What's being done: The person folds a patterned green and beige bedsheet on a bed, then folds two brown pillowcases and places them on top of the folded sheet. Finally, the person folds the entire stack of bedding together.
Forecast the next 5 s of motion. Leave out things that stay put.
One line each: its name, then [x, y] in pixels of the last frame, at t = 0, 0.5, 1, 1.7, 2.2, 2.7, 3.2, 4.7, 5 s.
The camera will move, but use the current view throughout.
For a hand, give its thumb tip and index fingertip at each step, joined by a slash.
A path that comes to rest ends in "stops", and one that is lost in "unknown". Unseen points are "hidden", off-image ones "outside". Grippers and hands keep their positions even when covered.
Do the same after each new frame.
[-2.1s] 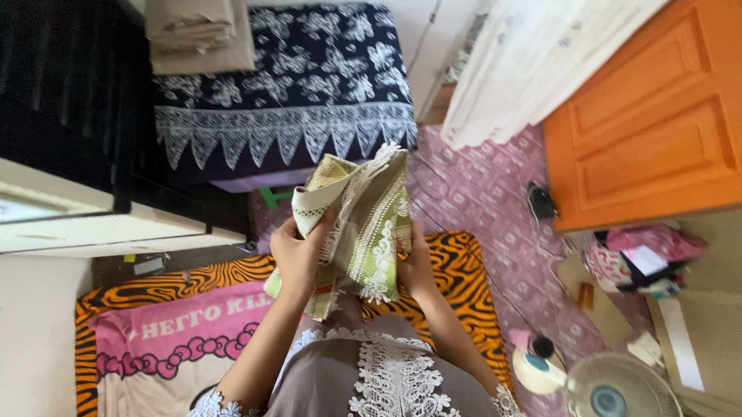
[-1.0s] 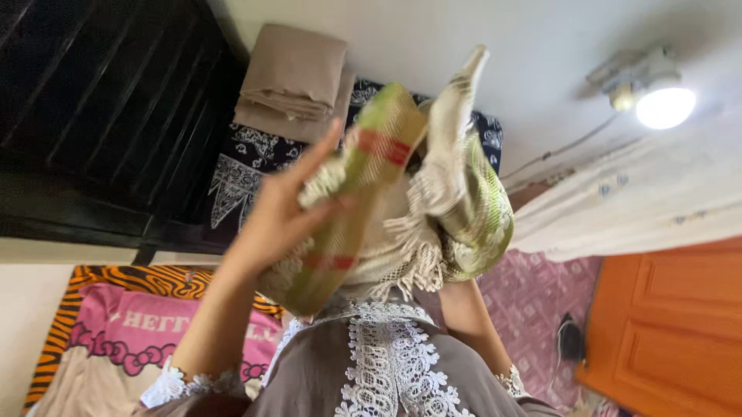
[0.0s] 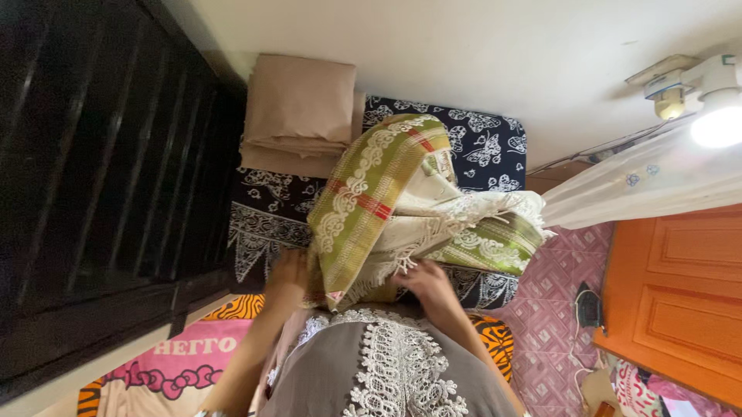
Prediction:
green and beige patterned fringed cloth: [400, 211] [417, 213] [434, 250] [399, 243] [385, 241] [379, 241] [402, 222] [381, 158] [384, 189]
left hand: [302, 259]/[301, 253] [310, 249]/[313, 266] [285, 251]/[286, 272] [285, 271]/[255, 223] [231, 243]/[213, 240] [321, 284]/[306, 261] [256, 235]/[254, 220] [251, 231]/[250, 210] [224, 225]/[223, 206]
right hand: [407, 267]/[407, 263] [496, 244]/[494, 231] [662, 257]/[660, 242] [506, 307]/[517, 320] [499, 322]/[482, 324] [537, 327]/[544, 335] [648, 272]/[659, 279] [469, 238]/[466, 232] [572, 216]/[568, 213]

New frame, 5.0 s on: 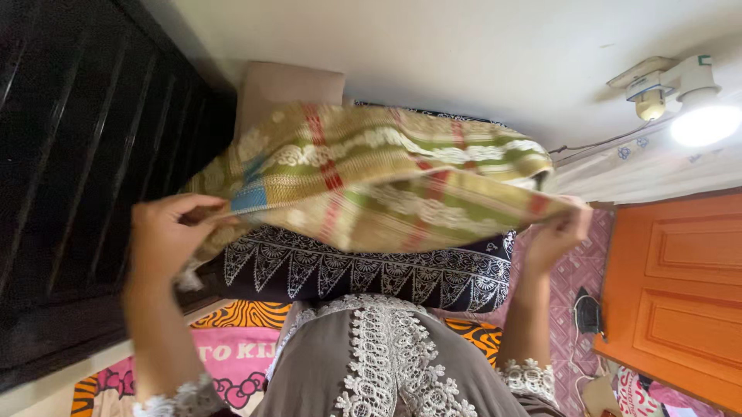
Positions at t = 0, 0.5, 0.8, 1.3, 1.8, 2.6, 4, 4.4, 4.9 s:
green and beige patterned fringed cloth: [377, 180] [376, 208] [368, 192] [363, 197] [357, 206] [370, 201] [367, 205] [367, 197] [346, 192]
left hand: [219, 216]/[218, 197] [222, 106]/[218, 113] [241, 12]/[232, 12] [339, 228]/[333, 201] [289, 282]/[292, 288] [280, 220]/[237, 197] [296, 263]/[248, 261] [302, 255]/[302, 253] [299, 163]/[292, 147]
right hand: [560, 204]/[557, 202] [581, 257]/[566, 259] [569, 263]/[556, 266] [554, 273]/[545, 267] [525, 272]/[529, 262] [568, 245]/[572, 248] [450, 176]/[474, 144] [451, 171]/[465, 167] [464, 274]/[454, 249]

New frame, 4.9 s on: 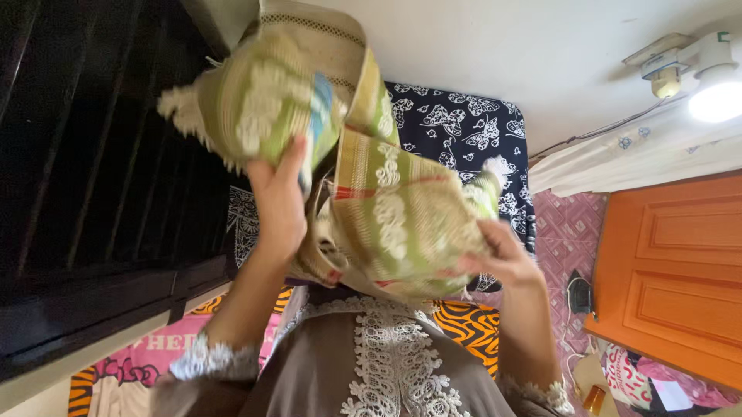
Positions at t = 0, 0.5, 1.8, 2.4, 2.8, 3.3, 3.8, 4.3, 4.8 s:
green and beige patterned fringed cloth: [348, 174] [381, 165] [401, 192] [429, 232] [414, 235] [396, 224] [360, 216] [356, 211] [362, 216]
left hand: [300, 140]/[293, 124] [437, 209]/[408, 207] [325, 242]/[327, 234] [287, 207]/[274, 185] [269, 165]/[229, 139] [232, 157]/[183, 156] [159, 161]/[136, 157] [148, 177]/[141, 179] [275, 240]/[278, 230]
right hand: [466, 260]/[456, 235] [370, 287]/[370, 279] [489, 177]/[511, 158] [679, 297]/[662, 265] [691, 288]/[675, 264] [732, 247]/[724, 221] [498, 248]/[501, 238] [588, 192]/[590, 197] [438, 161]/[420, 128]

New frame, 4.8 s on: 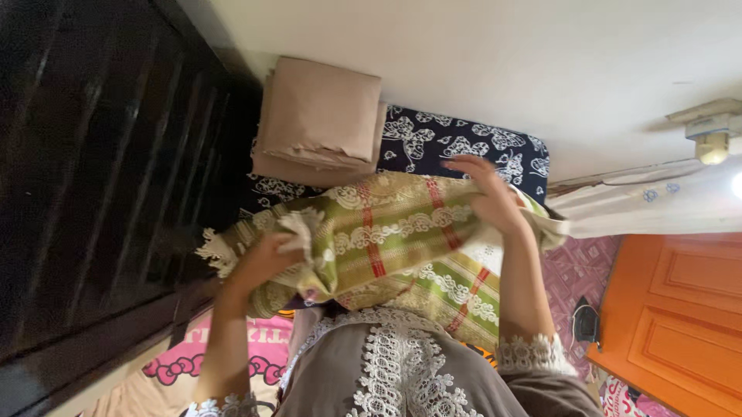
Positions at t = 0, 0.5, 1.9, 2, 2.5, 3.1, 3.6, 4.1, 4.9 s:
green and beige patterned fringed cloth: [388, 243] [391, 232] [372, 213] [381, 216] [395, 212] stops
thick folded brown cloth: [322, 112] [325, 106] [604, 213] [618, 241] [486, 259] [439, 257] [517, 203] [508, 196] [530, 243]
thin folded brown cloth: [313, 173] [310, 168] [498, 202] [515, 221] [397, 259] [384, 279] [389, 258] [378, 256] [410, 228]
left hand: [300, 260]/[303, 250] [331, 263]/[307, 258] [245, 104]/[223, 92] [261, 93]/[216, 65] [385, 214]/[396, 223] [371, 249]/[373, 242] [354, 260]/[357, 239] [339, 257]/[343, 242] [376, 245]/[367, 222]
right hand: [469, 195]/[453, 160] [356, 122]/[377, 132] [565, 225]/[551, 205] [572, 248]/[559, 227] [488, 276]/[486, 256] [416, 279]/[456, 230] [524, 215]/[523, 208] [515, 212]/[533, 212] [435, 241]/[431, 251]

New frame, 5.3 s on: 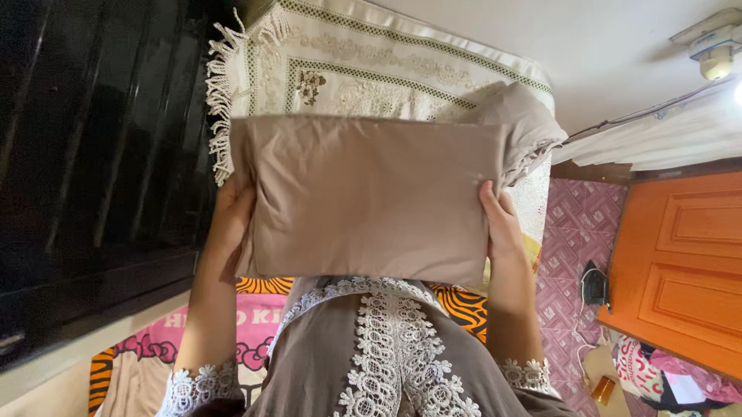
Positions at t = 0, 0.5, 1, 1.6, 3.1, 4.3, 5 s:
thin folded brown cloth: [369, 197] [366, 206] [383, 212] [395, 195] [443, 222] [415, 228] [443, 239]
left hand: [255, 182]/[264, 170] [300, 197]/[310, 194] [353, 219]/[357, 199] [254, 180]/[239, 149] [374, 271]/[389, 233] [386, 205]/[370, 173] [400, 223]/[390, 208]
right hand: [486, 185]/[477, 181] [349, 243]/[377, 193] [357, 236]/[365, 205] [564, 231]/[563, 215] [500, 235]/[504, 221] [428, 237]/[440, 207] [418, 218]/[442, 170]

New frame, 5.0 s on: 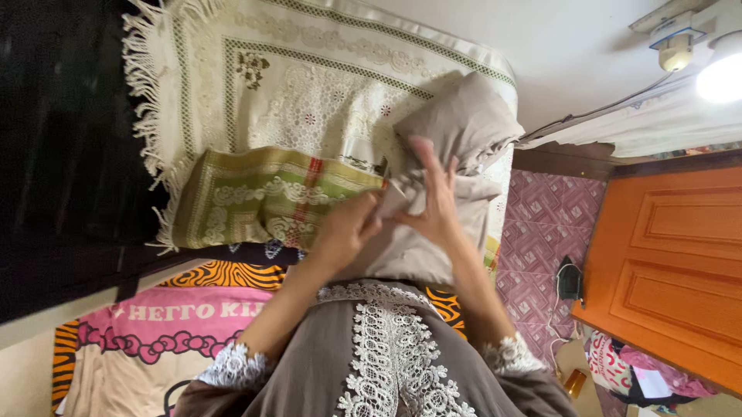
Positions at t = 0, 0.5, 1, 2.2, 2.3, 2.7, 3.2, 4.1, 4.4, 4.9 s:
thin folded brown cloth: [423, 232] [382, 168] [307, 84] [330, 183] [331, 161] [330, 154] [323, 144] [323, 144] [323, 144] [320, 138]
left hand: [379, 216]/[370, 200] [324, 179]/[312, 144] [258, 154]/[275, 145] [272, 207]/[280, 191] [277, 184]/[270, 178] [277, 156]/[267, 162] [323, 138]/[325, 112] [299, 129]/[298, 111] [297, 140]/[280, 110] [305, 131]/[247, 120]
right hand: [398, 211]/[423, 161] [415, 107]/[428, 117] [428, 157]/[407, 162] [390, 197]/[375, 188] [392, 178]/[388, 185] [378, 173]/[380, 181] [328, 143]/[325, 113] [345, 127]/[352, 96] [336, 121]/[351, 94] [322, 129]/[339, 87]

